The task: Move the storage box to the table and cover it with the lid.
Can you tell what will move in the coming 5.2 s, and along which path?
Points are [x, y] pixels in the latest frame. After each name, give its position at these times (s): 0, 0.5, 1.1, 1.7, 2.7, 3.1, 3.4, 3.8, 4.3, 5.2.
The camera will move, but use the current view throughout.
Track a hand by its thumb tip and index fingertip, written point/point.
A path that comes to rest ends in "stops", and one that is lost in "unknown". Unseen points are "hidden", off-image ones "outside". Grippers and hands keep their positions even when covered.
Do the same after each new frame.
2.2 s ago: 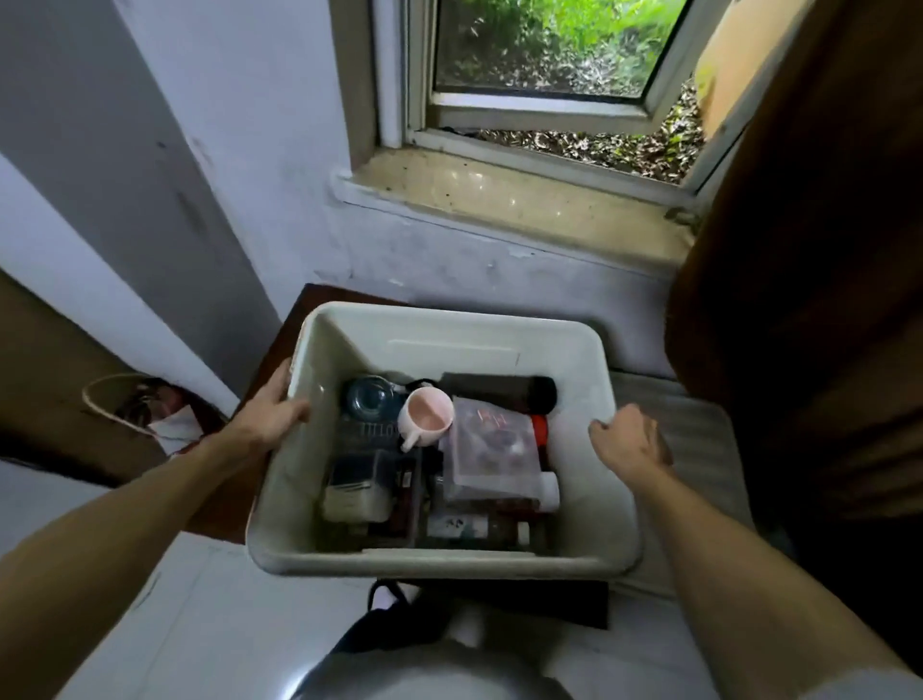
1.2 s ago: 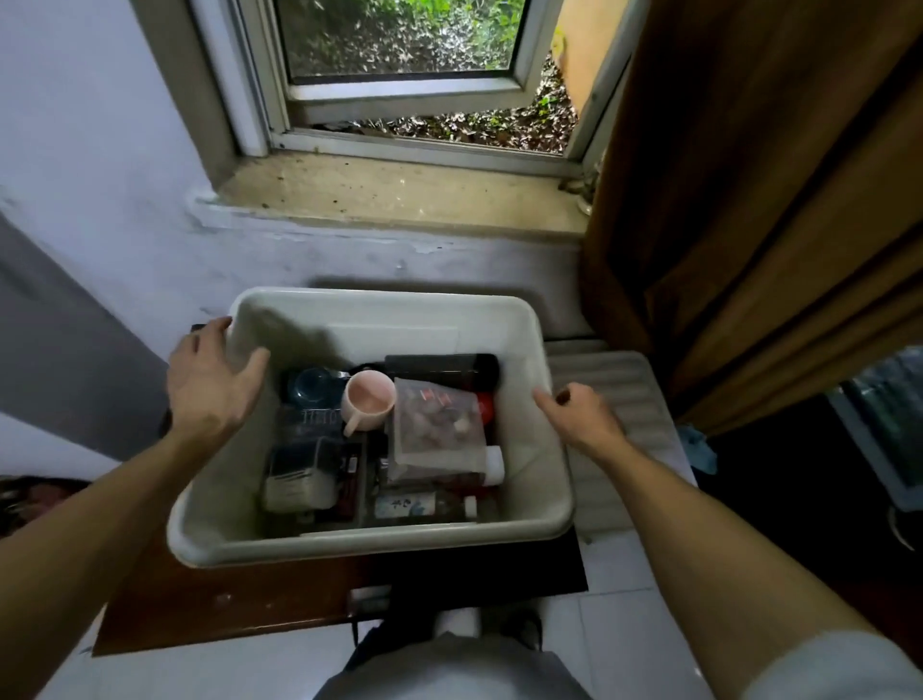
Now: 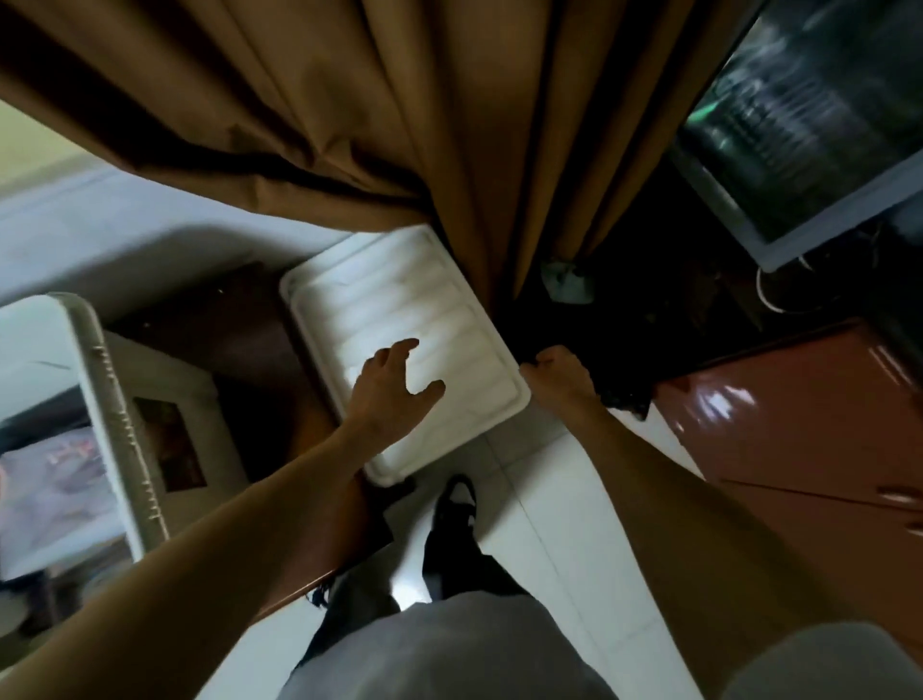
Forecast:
white ribbed plastic lid: [404, 343] [406, 338] [410, 340] [436, 401] outside outside outside outside outside outside
left hand: [440, 382]/[414, 341] [439, 398]/[412, 375] [421, 390]/[396, 370] [358, 469]/[324, 429] outside outside outside outside outside outside
right hand: [522, 367]/[536, 360] [505, 379]/[539, 364] [508, 366]/[516, 379] [540, 383]/[548, 374] outside outside outside outside outside [53, 459]/[67, 436]

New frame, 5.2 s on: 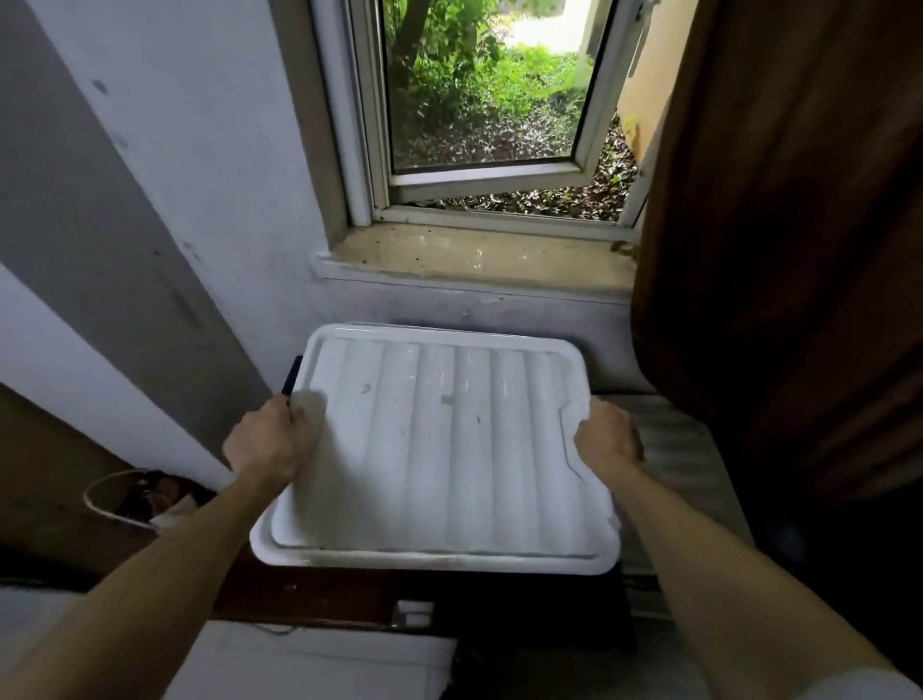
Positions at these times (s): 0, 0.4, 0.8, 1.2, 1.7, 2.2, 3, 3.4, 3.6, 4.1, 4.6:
pale green plastic storage box: [452, 433] [452, 433] [452, 433] [452, 433] [452, 433] [452, 433] [452, 433] [452, 433] [460, 432] [451, 417] [495, 459]
white ribbed plastic lid: [441, 445] [450, 430] [446, 428] [446, 430] [444, 432] [451, 432] [447, 433] [446, 432] [446, 431] [446, 430] [489, 459]
left hand: [294, 404]/[287, 411] [314, 389]/[308, 404] [316, 384]/[311, 397] [323, 386]/[306, 400] [323, 392]/[282, 421] [327, 418]/[316, 406] [333, 413]/[308, 416] [335, 412]/[310, 415] [334, 411]/[309, 417] [334, 386]/[317, 413] [384, 397]/[361, 413]
right hand: [589, 424]/[588, 416] [590, 411]/[594, 397] [579, 407]/[585, 386] [582, 410]/[585, 386] [582, 411]/[587, 385] [581, 412]/[589, 392] [577, 410]/[582, 388] [576, 410]/[590, 387] [576, 409]/[589, 399] [578, 416]/[597, 430] [638, 476]/[648, 502]

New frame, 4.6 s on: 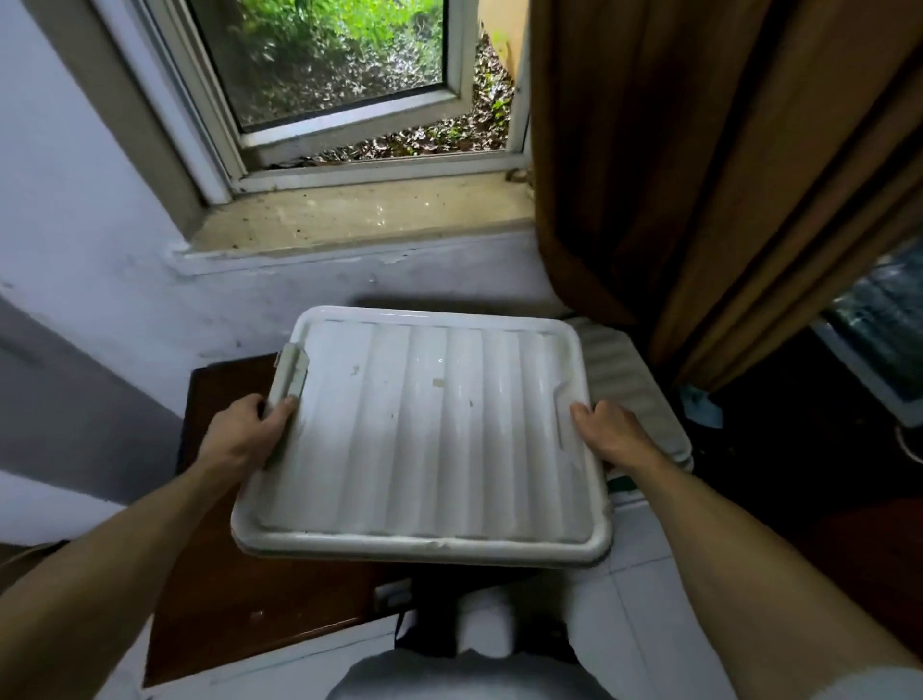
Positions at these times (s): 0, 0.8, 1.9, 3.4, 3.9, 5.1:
pale green plastic storage box: [430, 439] [738, 462] [737, 427] [755, 447] [777, 449] [698, 396]
white ribbed plastic lid: [430, 429] [749, 454] [750, 409] [769, 434] [789, 440] [701, 381]
left hand: [297, 397]/[277, 421] [593, 394]/[563, 426] [672, 315]/[635, 326] [664, 444]/[638, 466] [673, 446]/[651, 475] [592, 374]/[576, 401]
right hand: [576, 404]/[589, 424] [868, 436]/[872, 464] [883, 501]/[884, 525] [847, 515]/[834, 539] [890, 483]/[882, 507] [718, 319]/[725, 344]

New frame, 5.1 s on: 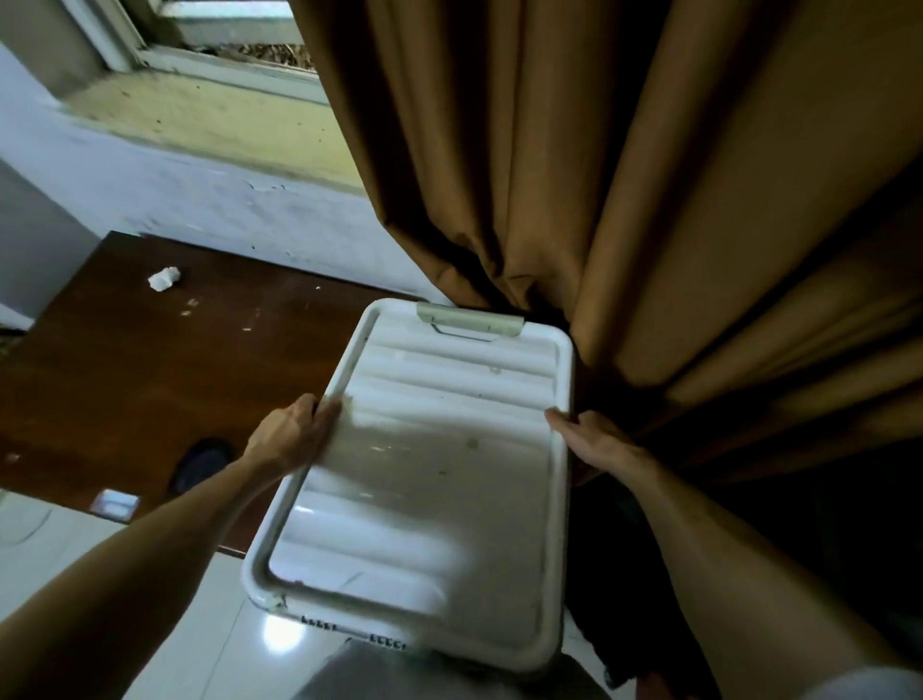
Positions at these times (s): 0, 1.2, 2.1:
pale green plastic storage box: [430, 483] [442, 386] [435, 433]
white ribbed plastic lid: [430, 469] [441, 377] [437, 400]
left hand: [336, 397]/[322, 418] [365, 329]/[352, 345] [300, 513]/[280, 524]
right hand: [546, 408]/[557, 442] [551, 385]/[567, 402] [520, 542]/[530, 529]

